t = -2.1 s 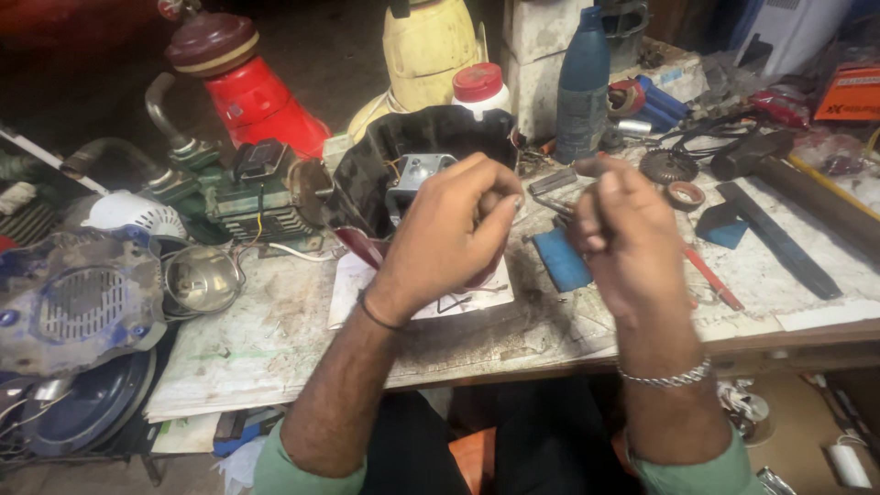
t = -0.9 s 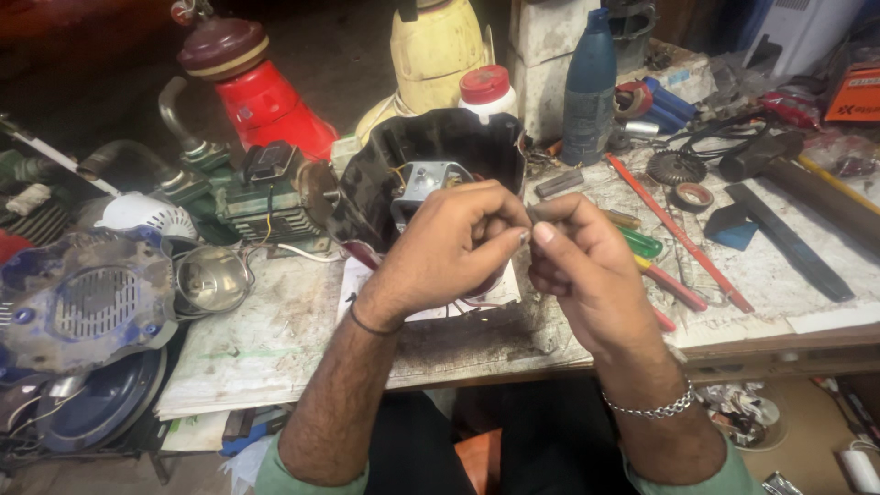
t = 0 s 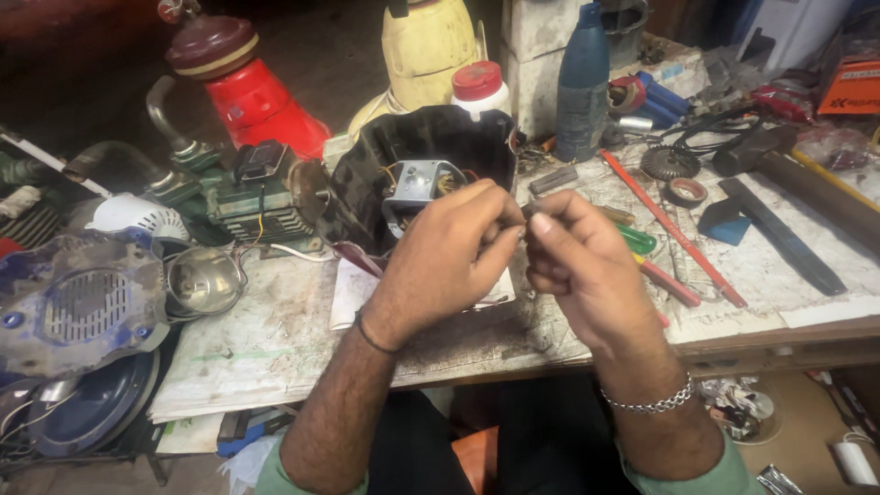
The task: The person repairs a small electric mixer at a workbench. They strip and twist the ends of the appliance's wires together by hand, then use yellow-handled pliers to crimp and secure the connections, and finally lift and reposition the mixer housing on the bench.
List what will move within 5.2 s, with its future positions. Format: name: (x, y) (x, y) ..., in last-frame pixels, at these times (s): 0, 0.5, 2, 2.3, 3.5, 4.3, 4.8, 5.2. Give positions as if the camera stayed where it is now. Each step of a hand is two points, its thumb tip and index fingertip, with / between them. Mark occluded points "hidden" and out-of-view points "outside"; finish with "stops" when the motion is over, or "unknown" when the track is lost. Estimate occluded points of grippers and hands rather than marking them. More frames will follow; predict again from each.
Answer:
thin mixer wires: (525, 224) (500, 205) (499, 247) (501, 255) (502, 258) (521, 215) (515, 213) (510, 226)
small dark metal blade: (533, 209) hidden hidden hidden hidden hidden (507, 203) hidden
left hand: (517, 236)/(508, 226) (500, 206)/(503, 206) (491, 237)/(497, 243) (493, 248)/(496, 254) (493, 263)/(495, 269) (520, 236)/(506, 228) (509, 245)/(504, 245) (512, 234)/(500, 233)
right hand: (546, 219)/(540, 216) (606, 191)/(597, 182) (524, 266)/(529, 223) (517, 277)/(507, 218) (525, 273)/(521, 248) (554, 220)/(527, 185) (529, 219)/(502, 199) (642, 185)/(628, 151)

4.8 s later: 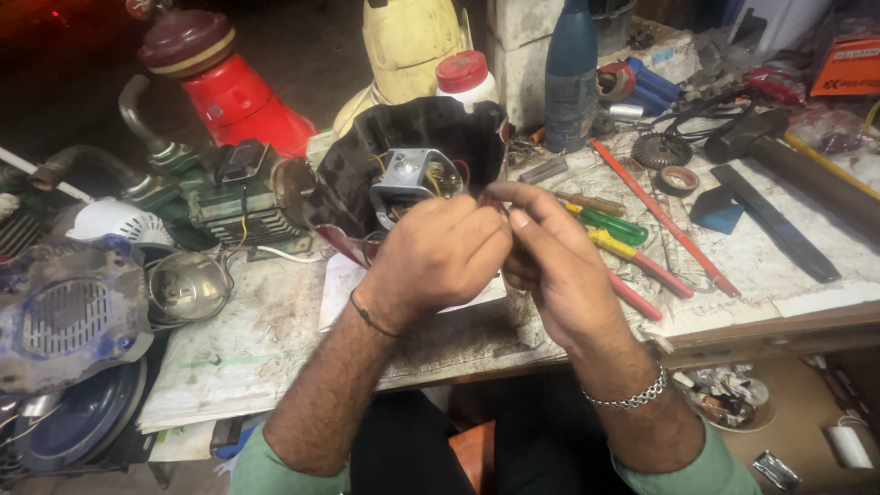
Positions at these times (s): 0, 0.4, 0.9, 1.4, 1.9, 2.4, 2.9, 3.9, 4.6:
thin mixer wires: (503, 208) (499, 222) (512, 207) (528, 227) (530, 220) (532, 219) (524, 225) (514, 230) (519, 221)
left hand: (498, 241)/(493, 241) (500, 230)/(488, 229) (502, 207)/(504, 197) (515, 233)/(523, 218) (516, 229)/(527, 208) (515, 226)/(526, 207) (512, 228)/(523, 211) (505, 233)/(519, 229) (506, 227)/(513, 222)
right hand: (519, 214)/(490, 194) (632, 176)/(617, 141) (644, 227)/(640, 201) (531, 227)/(541, 210) (558, 216)/(569, 208) (552, 216)/(562, 208) (535, 224)/(547, 204) (521, 243)/(527, 223) (523, 223)/(538, 213)

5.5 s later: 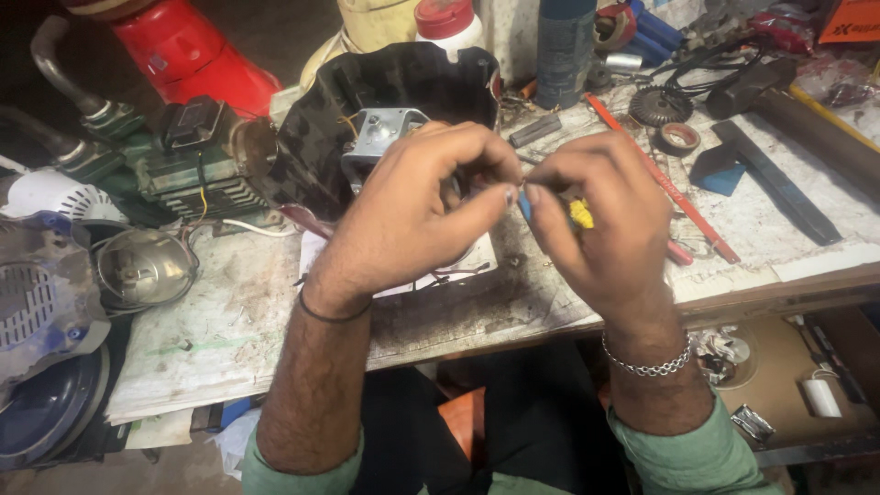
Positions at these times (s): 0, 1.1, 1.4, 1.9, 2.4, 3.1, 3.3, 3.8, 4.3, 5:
thin mixer wires: (521, 187) (516, 184) (522, 178) (522, 190) (512, 186) (510, 182) (519, 176) (512, 173) (509, 172) (503, 171)
left hand: (506, 193)/(510, 172) (498, 193)/(502, 174) (513, 193)/(514, 173) (505, 199)/(520, 177) (505, 193)/(500, 182) (502, 193)/(497, 183) (503, 194)/(508, 177) (496, 180)/(504, 164) (494, 180)/(499, 156) (500, 182)/(493, 149)
right hand: (532, 187)/(544, 173) (529, 188)/(539, 179) (533, 186)/(527, 187) (540, 182)/(528, 200) (535, 180)/(524, 197) (520, 187)/(533, 174) (525, 175)/(540, 165) (511, 186)/(524, 171) (522, 177)/(522, 161) (520, 171)/(510, 162)

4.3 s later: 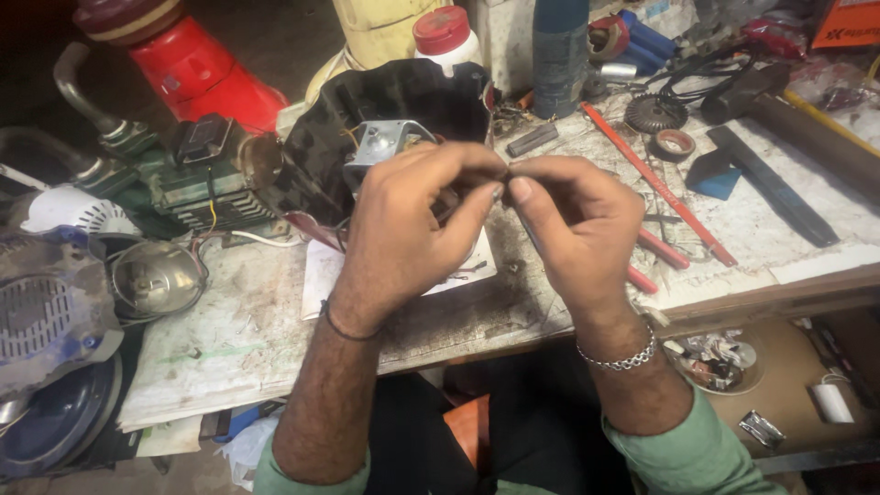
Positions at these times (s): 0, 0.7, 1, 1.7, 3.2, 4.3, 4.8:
thin mixer wires: (505, 180) (499, 179) (508, 181) (505, 182) (502, 172) (503, 176) (520, 192)
left hand: (490, 188)/(494, 164) (496, 190)/(488, 158) (494, 193)/(492, 181) (492, 194)/(488, 184) (491, 186)/(499, 167) (495, 188)/(499, 176) (513, 201)/(516, 184)
right hand: (518, 184)/(518, 169) (516, 179)/(506, 171) (532, 175)/(519, 171) (526, 180)/(517, 166) (564, 232)/(565, 219) (553, 271)/(569, 263) (589, 214)/(579, 191)

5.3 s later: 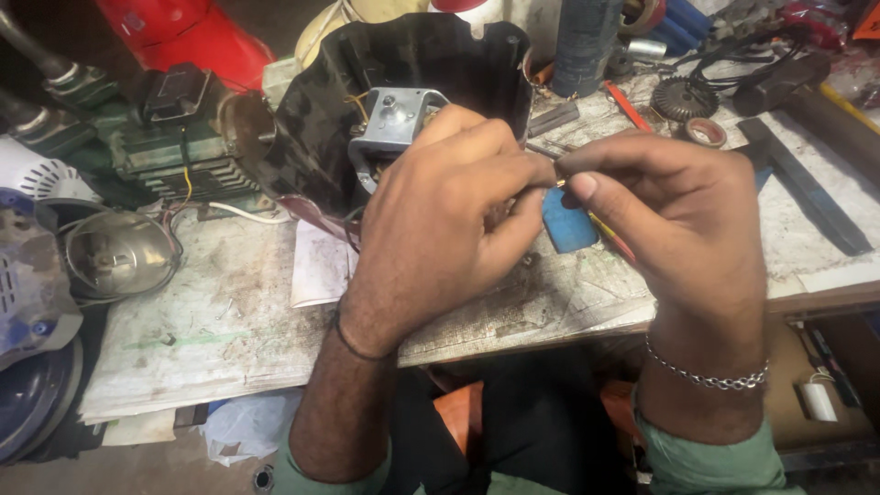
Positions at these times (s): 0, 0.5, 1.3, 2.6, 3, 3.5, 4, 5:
yellow and red handled pliers: (605, 230) (605, 230) (605, 230) (605, 230) (609, 207) (680, 173) (614, 234) (620, 242)
thin mixer wires: (551, 184) (552, 183) (540, 178) (540, 180) (535, 160) (529, 130) (509, 134) (519, 158)
tiny brass connector: (561, 183) (565, 181) (557, 176) (545, 179) (535, 160) (522, 144) (511, 130) hidden
left hand: (540, 197)/(545, 178) (536, 197)/(541, 178) (537, 189)/(539, 175) (529, 193)/(557, 158) (526, 180)/(551, 140) (510, 146)/(538, 94) (494, 154)/(516, 94) (500, 174)/(542, 131)
right hand: (581, 183)/(571, 157) (582, 180)/(576, 154) (577, 183)/(592, 143) (591, 165)/(635, 109) (609, 238)/(631, 218) (687, 212)/(670, 201) (612, 299)/(615, 266) (624, 302)/(619, 255)

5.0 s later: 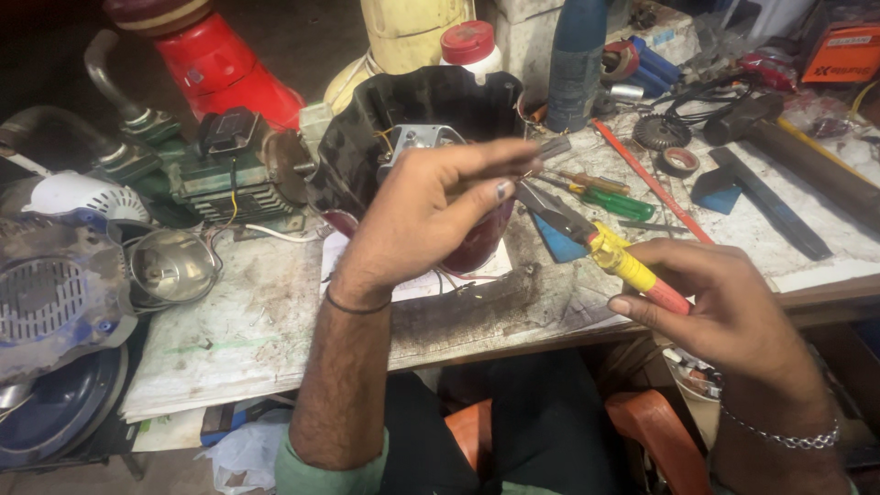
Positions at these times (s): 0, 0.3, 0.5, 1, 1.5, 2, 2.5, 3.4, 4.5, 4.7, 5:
left hand: (503, 191)/(537, 155) (500, 189)/(528, 162) (498, 189)/(526, 165) (501, 189)/(526, 170) (520, 165)/(525, 161) (516, 165)/(524, 162) (513, 168)/(522, 165) (511, 158)/(526, 159) (512, 160)/(524, 160) (510, 160)/(520, 160) (516, 163)/(526, 160)
right hand: (618, 308)/(611, 265) (621, 308)/(616, 267) (620, 308)/(613, 264) (617, 304)/(617, 266) (613, 300)/(612, 256) (605, 300)/(613, 249) (605, 301)/(609, 254) (606, 307)/(610, 259) (606, 306)/(612, 264) (602, 301)/(622, 258) (614, 271)/(615, 234)

